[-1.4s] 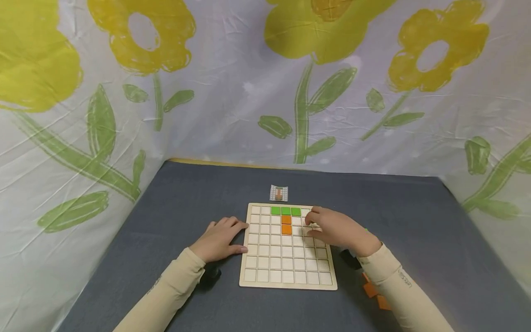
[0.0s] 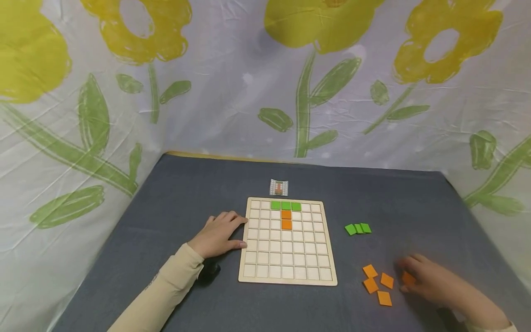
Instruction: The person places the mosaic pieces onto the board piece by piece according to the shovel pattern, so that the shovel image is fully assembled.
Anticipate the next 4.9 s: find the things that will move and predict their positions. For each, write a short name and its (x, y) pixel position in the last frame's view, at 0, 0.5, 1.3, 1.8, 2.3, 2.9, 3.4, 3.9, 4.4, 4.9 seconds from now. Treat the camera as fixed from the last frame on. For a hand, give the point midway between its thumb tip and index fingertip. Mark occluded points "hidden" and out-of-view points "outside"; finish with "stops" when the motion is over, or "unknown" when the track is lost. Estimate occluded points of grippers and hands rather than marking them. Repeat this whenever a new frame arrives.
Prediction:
orange square tile: (408, 279) (408, 280) (381, 248) (350, 232) (319, 223) (294, 230) (287, 234) stops
right hand: (389, 278) (395, 278) (368, 250) (338, 235) (311, 226) (288, 234) (281, 237) (279, 238) (279, 237) (297, 238)

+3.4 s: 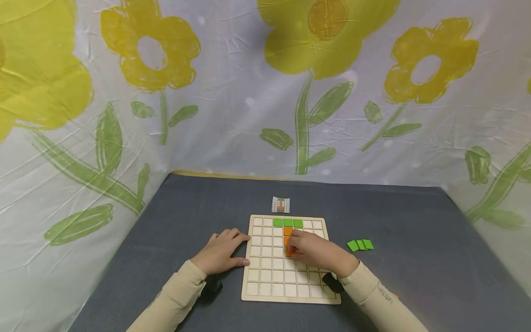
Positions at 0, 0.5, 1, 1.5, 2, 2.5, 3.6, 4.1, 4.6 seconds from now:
orange square tile: (391, 297) (391, 297) (391, 297) (391, 297) (391, 297) (391, 297) (392, 298) (388, 287) (370, 271)
right hand: (284, 253) (281, 255) (282, 254) (299, 254) (328, 261) (361, 278) (376, 297) (374, 286) (358, 270)

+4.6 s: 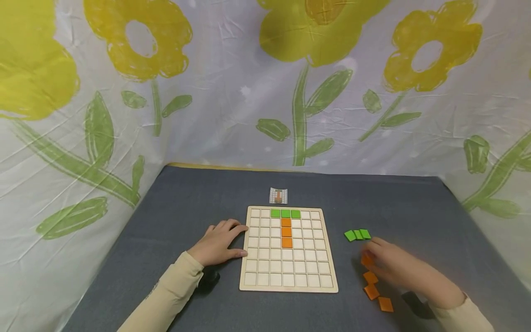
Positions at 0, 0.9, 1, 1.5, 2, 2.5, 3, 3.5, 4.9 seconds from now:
orange square tile: (367, 260) (339, 248) (335, 247) (317, 241) (298, 243) (283, 247) (276, 252) stops
right hand: (355, 260) (329, 252) (326, 250) (307, 243) (291, 246) (277, 251) (269, 254) (269, 254) (283, 251)

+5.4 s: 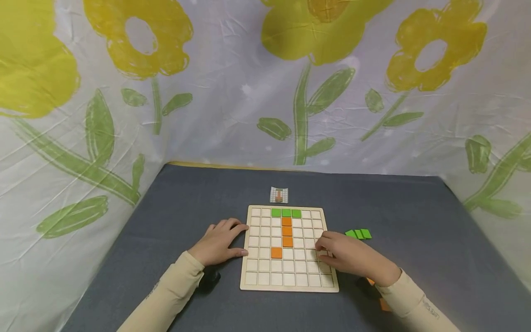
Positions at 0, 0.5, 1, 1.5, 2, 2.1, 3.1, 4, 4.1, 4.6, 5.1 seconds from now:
orange square tile: (370, 281) (370, 281) (370, 281) (370, 276) (368, 276) (368, 276) (370, 268) (340, 247) (336, 245) (313, 243) (299, 248)
right hand: (312, 254) (342, 263) (360, 274) (361, 275) (357, 273) (357, 273) (357, 264) (329, 249) (324, 247) (302, 245) (287, 251)

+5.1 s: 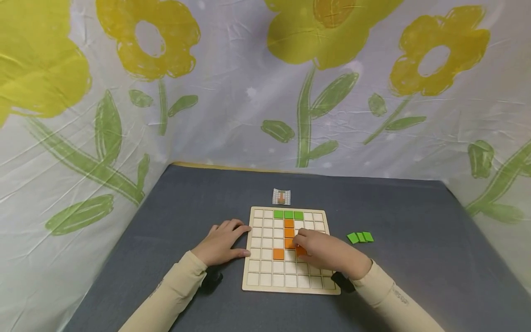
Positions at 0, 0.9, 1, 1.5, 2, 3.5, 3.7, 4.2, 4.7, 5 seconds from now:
orange square tile: (301, 250) (292, 255) stops
right hand: (289, 252) (282, 255) (282, 256) (280, 255) (280, 256) (361, 294) (364, 296) (359, 293) (358, 285) (358, 285)

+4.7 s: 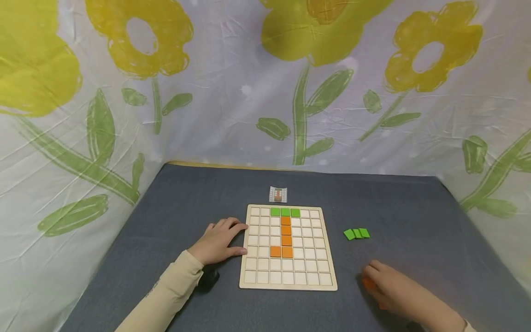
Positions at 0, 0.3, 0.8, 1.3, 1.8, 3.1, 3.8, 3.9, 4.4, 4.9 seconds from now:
orange square tile: (368, 284) (369, 285) (369, 275) (358, 253) (337, 244) (301, 250) stops
right hand: (355, 281) (354, 281) (354, 276) (345, 257) (325, 247) (290, 253) (288, 252) (288, 252) (295, 251) (335, 265)

